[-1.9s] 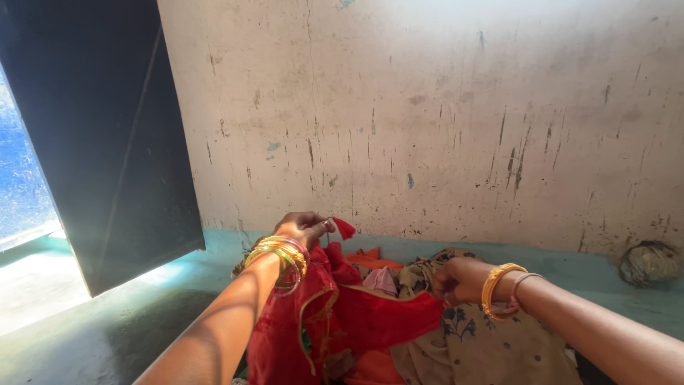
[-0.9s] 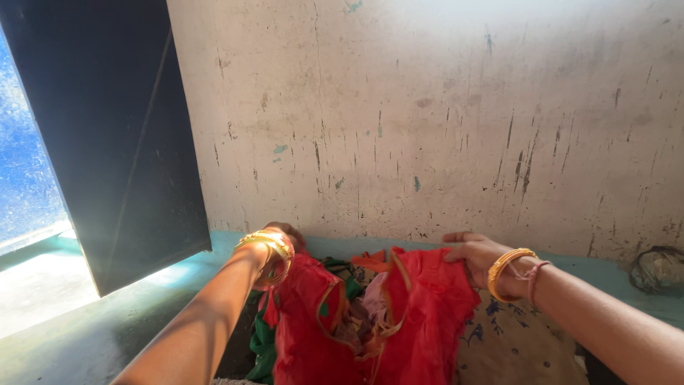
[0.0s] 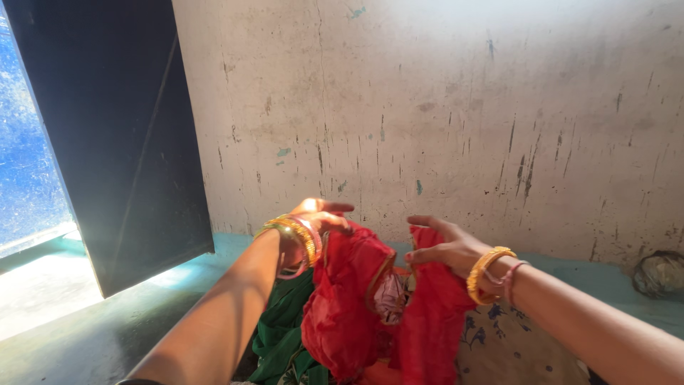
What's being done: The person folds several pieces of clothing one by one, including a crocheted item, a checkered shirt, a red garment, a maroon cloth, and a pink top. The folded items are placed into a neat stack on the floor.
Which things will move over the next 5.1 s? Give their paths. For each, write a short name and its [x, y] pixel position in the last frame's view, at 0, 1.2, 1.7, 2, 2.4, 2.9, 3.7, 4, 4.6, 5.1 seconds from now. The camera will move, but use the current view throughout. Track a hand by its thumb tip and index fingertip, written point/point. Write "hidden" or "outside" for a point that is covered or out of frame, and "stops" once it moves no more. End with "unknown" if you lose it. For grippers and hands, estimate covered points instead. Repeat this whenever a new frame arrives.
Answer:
red blouse with gold trim: [374, 326] [368, 324] [358, 327] [366, 327] [377, 332] [364, 314] [409, 280] [421, 276] [440, 270] [408, 271]
left hand: [345, 230]/[351, 211] [315, 225]/[300, 216] [362, 235]/[352, 229] [386, 238]/[387, 228] [383, 237]/[382, 223] [352, 247]/[371, 221] [327, 205]/[356, 211] [346, 200]/[405, 244] [416, 273]/[404, 252] [378, 208]/[381, 218]
right hand: [410, 261]/[411, 222] [420, 223]/[420, 222] [352, 218]/[373, 206] [378, 182]/[374, 213] [351, 226]/[374, 220] [390, 298]/[392, 265] [415, 189]/[412, 190] [456, 164]/[452, 165] [455, 168]/[454, 173] [453, 222]/[444, 262]

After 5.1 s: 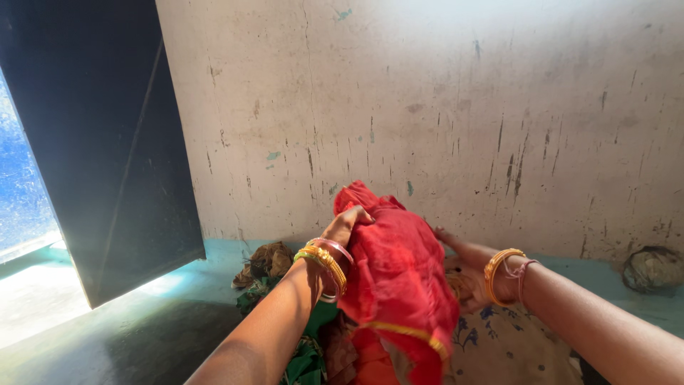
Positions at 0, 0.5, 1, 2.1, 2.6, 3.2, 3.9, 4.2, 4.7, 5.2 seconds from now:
red blouse with gold trim: [398, 273] [390, 280] [399, 296] [418, 318] [356, 315] [216, 350] outside outside outside outside
maroon patterned cloth: [340, 353] [340, 353] [340, 353] [340, 353] [340, 353] [340, 353] [340, 353] [340, 353] [340, 353] [339, 317]
left hand: [367, 211]/[370, 221] [368, 239]/[362, 250] [354, 262]/[366, 240] [381, 297]/[376, 262] [317, 286]/[307, 260] [167, 346]/[181, 311] outside outside/[154, 375] [319, 309]/[330, 266] [351, 349]/[349, 320]
right hand: [441, 224]/[434, 264] [410, 236]/[410, 231] [407, 257]/[428, 253] [397, 298]/[396, 259] [371, 295]/[369, 285] [227, 338]/[219, 317] outside outside [343, 280]/[341, 272] [369, 314]/[369, 303]

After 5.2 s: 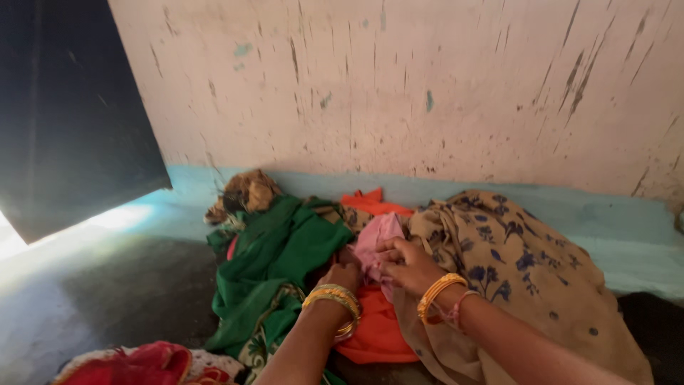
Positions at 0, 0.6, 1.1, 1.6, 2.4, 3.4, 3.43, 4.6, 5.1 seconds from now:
maroon patterned cloth: [340, 267] [337, 278] [366, 241] [422, 328] [350, 301] [362, 272] [363, 272] [355, 306] [360, 331]
left hand: [355, 305]/[352, 270] [337, 288]/[320, 294] [347, 187]/[340, 183] [336, 137]/[330, 143] [320, 135]/[321, 127] [169, 56]/[176, 96] [174, 57]/[176, 97] [138, 131]/[138, 145] [227, 178]/[216, 176]
right hand: [379, 265]/[378, 250] [374, 307]/[369, 292] [368, 243]/[396, 192] [391, 216]/[421, 200] [384, 234]/[407, 179] [535, 137]/[532, 129] [528, 142]/[529, 134] [606, 145]/[600, 158] [504, 170]/[497, 176]

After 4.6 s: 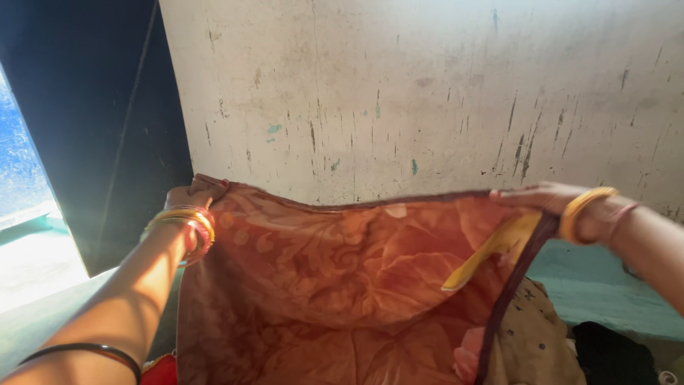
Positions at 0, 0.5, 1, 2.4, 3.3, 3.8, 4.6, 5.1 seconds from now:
maroon patterned cloth: [353, 294] [357, 319] [368, 312] [363, 248] [390, 223] [383, 278] [367, 359] outside
left hand: [221, 184]/[217, 193] [268, 215]/[258, 214] [370, 202]/[376, 195] [266, 124]/[270, 97] [264, 75]/[267, 87] [313, 152]/[321, 145] [299, 358]/[305, 367] [304, 353]/[286, 353]
right hand: [503, 196]/[507, 204] [444, 210]/[443, 214] [394, 191]/[389, 198] [440, 156]/[464, 165] [492, 87]/[487, 61] [461, 168]/[460, 168] [452, 373]/[439, 383] [433, 350]/[433, 331]

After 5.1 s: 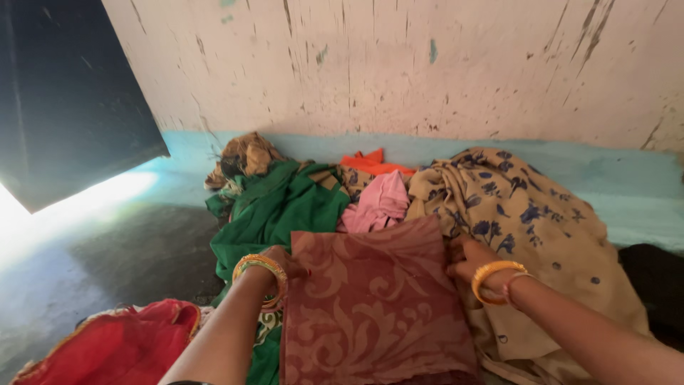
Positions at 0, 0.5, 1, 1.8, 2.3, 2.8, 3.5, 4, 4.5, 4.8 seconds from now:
maroon patterned cloth: [374, 310] [377, 302] [419, 237] [457, 195] [389, 247] [386, 235] [427, 213] [383, 226] [367, 197] [312, 220]
left hand: [304, 279]/[284, 279] [315, 272]/[301, 265] [300, 230]/[288, 243] [315, 150]/[292, 203] [419, 104]/[410, 84] [341, 103]/[332, 80] [348, 147]/[349, 134] [359, 38]/[365, 86] [315, 9]/[359, 2] [204, 17]/outside
right hand: [455, 270]/[453, 248] [421, 252]/[422, 238] [393, 132]/[373, 119] [447, 42]/[432, 37] [406, 165]/[385, 120] [476, 164]/[477, 157] [479, 102]/[471, 80] [369, 88]/[366, 79] [411, 106]/[383, 93] [425, 228]/[403, 225]

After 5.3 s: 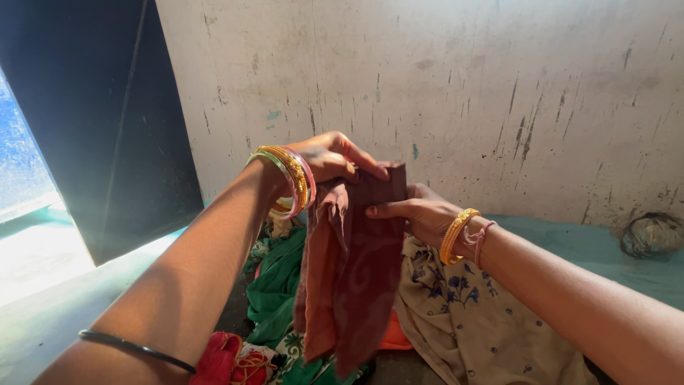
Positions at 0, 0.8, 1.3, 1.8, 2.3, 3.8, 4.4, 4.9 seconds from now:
maroon patterned cloth: [353, 262] [398, 261] [546, 351] outside outside outside outside hidden
left hand: [350, 175]/[383, 176] [297, 205]/[309, 193] [417, 297]/[431, 261] outside/[531, 376] outside [431, 277]/[447, 239] [323, 266]/[305, 231] [316, 290]/[303, 258]
right hand: [371, 210]/[362, 195] [480, 253]/[459, 236] [656, 338]/[642, 314] outside outside [450, 273]/[445, 255] [355, 280]/[350, 255] [379, 304]/[372, 292]

